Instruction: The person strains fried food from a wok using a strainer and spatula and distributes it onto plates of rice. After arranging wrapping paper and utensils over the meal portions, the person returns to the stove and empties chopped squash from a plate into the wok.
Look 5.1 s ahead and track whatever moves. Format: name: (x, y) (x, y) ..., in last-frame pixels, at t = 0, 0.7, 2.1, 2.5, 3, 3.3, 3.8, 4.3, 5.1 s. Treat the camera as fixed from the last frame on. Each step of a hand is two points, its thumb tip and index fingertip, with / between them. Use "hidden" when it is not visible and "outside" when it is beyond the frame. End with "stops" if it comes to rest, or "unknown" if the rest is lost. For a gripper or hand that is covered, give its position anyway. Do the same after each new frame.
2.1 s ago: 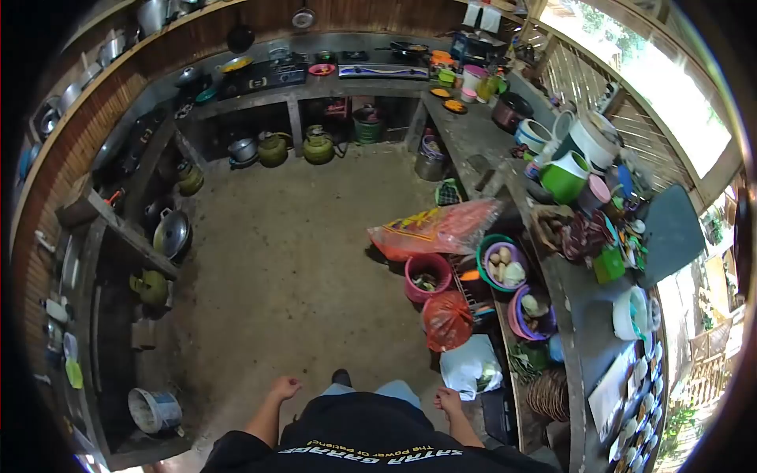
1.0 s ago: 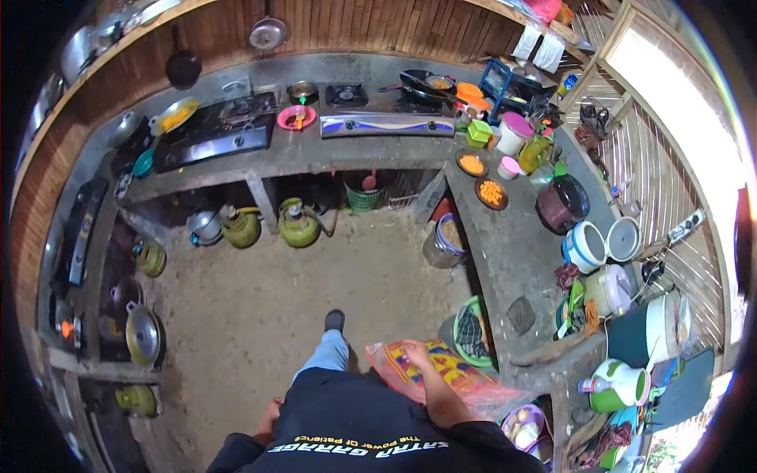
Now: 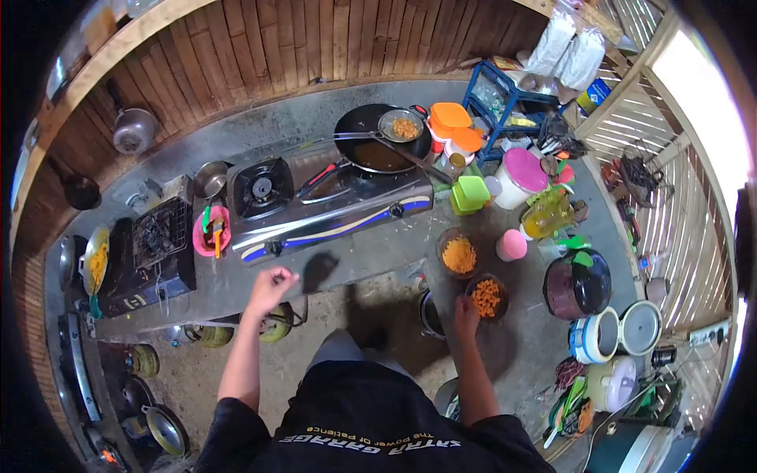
metal mesh strainer: (401, 125) (401, 124) (366, 108) (376, 123) (370, 121) (376, 122) (376, 112) (377, 119) (380, 122)
metal spatula with dark wooden handle: (414, 160) (403, 151) (427, 125) (412, 143) (419, 134) (420, 133) stops
batch of golden fried food pieces: (405, 128) (404, 126) (370, 108) (379, 120) (373, 119) (379, 120) (380, 109) (380, 117) (384, 122)
left hand: (296, 278)/(290, 283) (346, 141)/(338, 135) (321, 141)/(317, 145) (332, 153)/(329, 156) (327, 149)/(324, 154) (330, 151)/(327, 153) (327, 140)/(324, 143) (333, 148)/(331, 152) (335, 151)/(333, 156)
right hand: (458, 301)/(458, 303) (428, 174)/(432, 155) (453, 169)/(455, 150) (442, 176)/(440, 157) (462, 167)/(455, 149) (457, 164)/(451, 147) (459, 160)/(451, 144) (456, 160)/(451, 142) (448, 163)/(449, 148)

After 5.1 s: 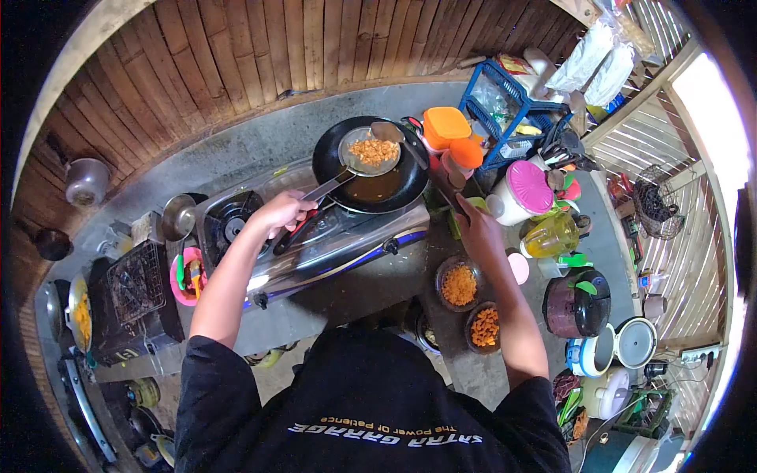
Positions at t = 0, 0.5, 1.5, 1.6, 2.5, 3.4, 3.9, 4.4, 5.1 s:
metal mesh strainer: (369, 151) (362, 150) (373, 96) (368, 131) (369, 151) (369, 154) (368, 153) (373, 97) (366, 158)
metal spatula with dark wooden handle: (423, 167) (412, 185) (430, 147) (421, 177) (425, 172) (421, 171) (420, 164) (433, 124) (416, 175)
batch of golden fried food pieces: (374, 151) (366, 148) (378, 92) (372, 124) (372, 151) (373, 155) (372, 155) (377, 97) (368, 158)
left hand: (316, 204)/(314, 209) (312, 201)/(310, 206) (312, 171)/(309, 174) (315, 190)/(312, 192) (319, 207)/(315, 213) (316, 208)/(313, 213) (316, 208)/(313, 213) (306, 174)/(302, 176) (312, 208)/(310, 212)
right hand: (459, 217)/(459, 195) (460, 236)/(458, 211) (472, 217)/(470, 188) (459, 228)/(457, 202) (467, 225)/(466, 199) (457, 213)/(454, 189) (459, 215)/(457, 192) (473, 199)/(472, 172) (455, 221)/(450, 197)

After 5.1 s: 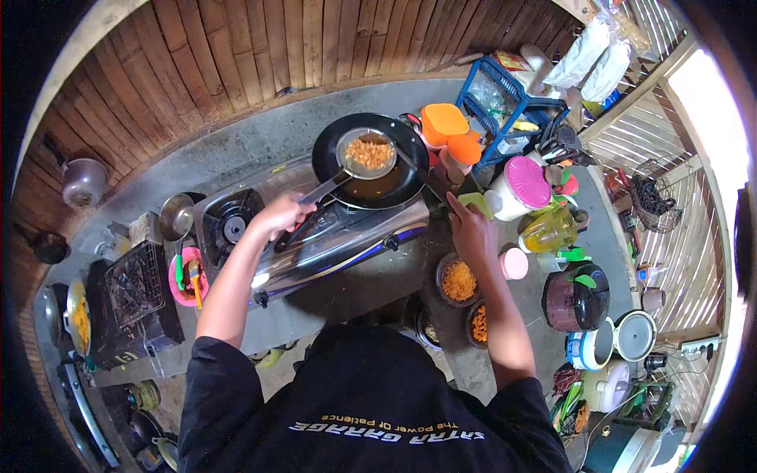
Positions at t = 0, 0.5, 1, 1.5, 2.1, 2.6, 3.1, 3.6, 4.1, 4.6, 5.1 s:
metal mesh strainer: (367, 154) (366, 160) (368, 160) (370, 161) (360, 150) (368, 101) (369, 105) (370, 140) (379, 148) (448, 176) outside
metal spatula with dark wooden handle: (418, 170) (408, 176) (416, 173) (420, 174) (412, 185) (426, 145) (429, 155) (431, 167) (440, 190) (509, 300) outside
batch of golden fried food pieces: (369, 154) (372, 162) (370, 164) (374, 167) (365, 152) (375, 96) (377, 96) (373, 138) (383, 144) (455, 172) outside
left hand: (314, 204)/(312, 209) (312, 213)/(308, 219) (312, 213)/(309, 217) (309, 213)/(308, 215) (311, 204)/(309, 209) (308, 171)/(305, 175) (312, 182)/(309, 185) (321, 208)/(319, 213) (335, 213)/(337, 217) (381, 258)/(387, 257) outside
right hand: (456, 215)/(452, 191) (465, 215)/(442, 194) (470, 214)/(447, 189) (478, 217)/(456, 194) (457, 234)/(452, 208) (469, 215)/(467, 187) (462, 223)/(462, 195) (462, 234)/(467, 212) (455, 260)/(463, 241) (490, 366)/(496, 346) outside

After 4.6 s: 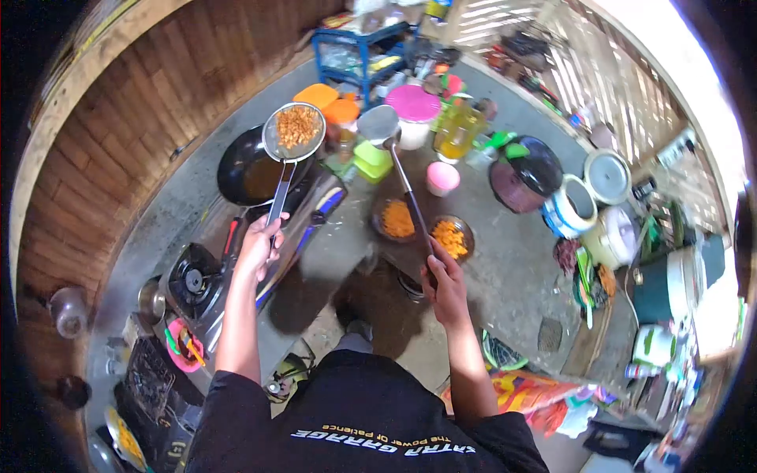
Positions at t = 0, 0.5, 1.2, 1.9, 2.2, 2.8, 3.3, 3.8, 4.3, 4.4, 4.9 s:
metal mesh strainer: (293, 131) (608, 331) (636, 464) (660, 453) (669, 443) (685, 408) (690, 389) (690, 381) stops
metal spatula with dark wooden handle: (408, 193) (578, 418) outside outside outside (672, 431) (688, 399) (688, 391) stops
batch of golden fried food pieces: (297, 125) (613, 328) (637, 464) (662, 453) (671, 443) (686, 407) (691, 388) (690, 380) stops
left hand: (279, 221)/(287, 220) (526, 394)/(533, 376) (604, 472)/(605, 470) (638, 466)/(640, 462) (649, 458)/(651, 454) (670, 424)/(670, 421) (679, 404)/(678, 401) (679, 398)/(678, 396) stops
right hand: (431, 261)/(429, 241) (542, 464)/(551, 451) outside outside outside (661, 449)/(663, 445) (680, 413)/(684, 408) (682, 405)/(685, 400) stops

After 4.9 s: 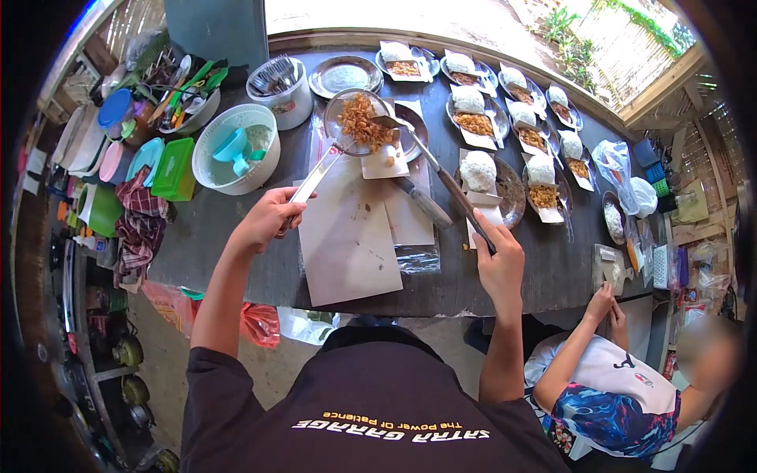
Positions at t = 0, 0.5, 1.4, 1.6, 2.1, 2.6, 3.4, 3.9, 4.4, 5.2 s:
metal spatula with dark wooden handle: (439, 171) (438, 173) (429, 174) (428, 175) (436, 178) (444, 188) (449, 165) (427, 164) (425, 168) (437, 175)
batch of golden fried food pieces: (363, 122) (365, 121) (362, 118) (363, 118) (363, 116) (353, 108) (359, 107) (364, 117) (362, 110) (361, 108)
right hand: (476, 236)/(477, 210) (478, 238)/(478, 212) (479, 239)/(472, 216) (478, 240)/(472, 217) (485, 246)/(479, 222) (489, 254)/(484, 229) (490, 237)/(489, 210) (477, 233)/(471, 208) (479, 235)/(472, 211) (487, 245)/(482, 220)

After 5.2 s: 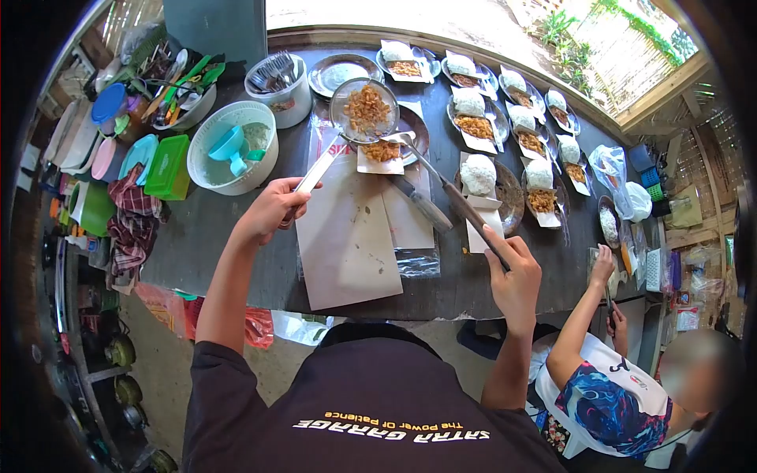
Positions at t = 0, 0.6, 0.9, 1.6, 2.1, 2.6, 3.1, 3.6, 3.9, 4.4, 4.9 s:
metal mesh strainer: (364, 111) (352, 91) (357, 90) (489, 199) (510, 233) (500, 222) (500, 216) (503, 214) (505, 215) (507, 212) (507, 208)
metal spatula with dark wooden handle: (442, 180) (438, 188) (435, 194) (545, 257) (535, 286) (527, 279) (526, 278) (528, 280) (529, 284) stops
batch of golden fried food pieces: (367, 109) (354, 90) (360, 86) (493, 198) (509, 239) (500, 232) (498, 228) (502, 226) (501, 228) stops
left hand: (308, 195)/(321, 188) (297, 181)/(311, 173) (299, 179)/(313, 171) (396, 261)/(407, 255) (422, 274)/(431, 270) (419, 261)/(427, 256) (416, 250)/(426, 249) (415, 248)/(425, 243) (417, 247)/(426, 241) (418, 243)/(425, 239) (415, 237)/(421, 233)
right hand: (490, 251)/(487, 226) (481, 255)/(482, 229) (478, 263)/(480, 237) (540, 329)/(555, 311) (530, 343)/(542, 326) (523, 339)/(535, 321) (524, 340)/(535, 323) (524, 340)/(537, 324) stops

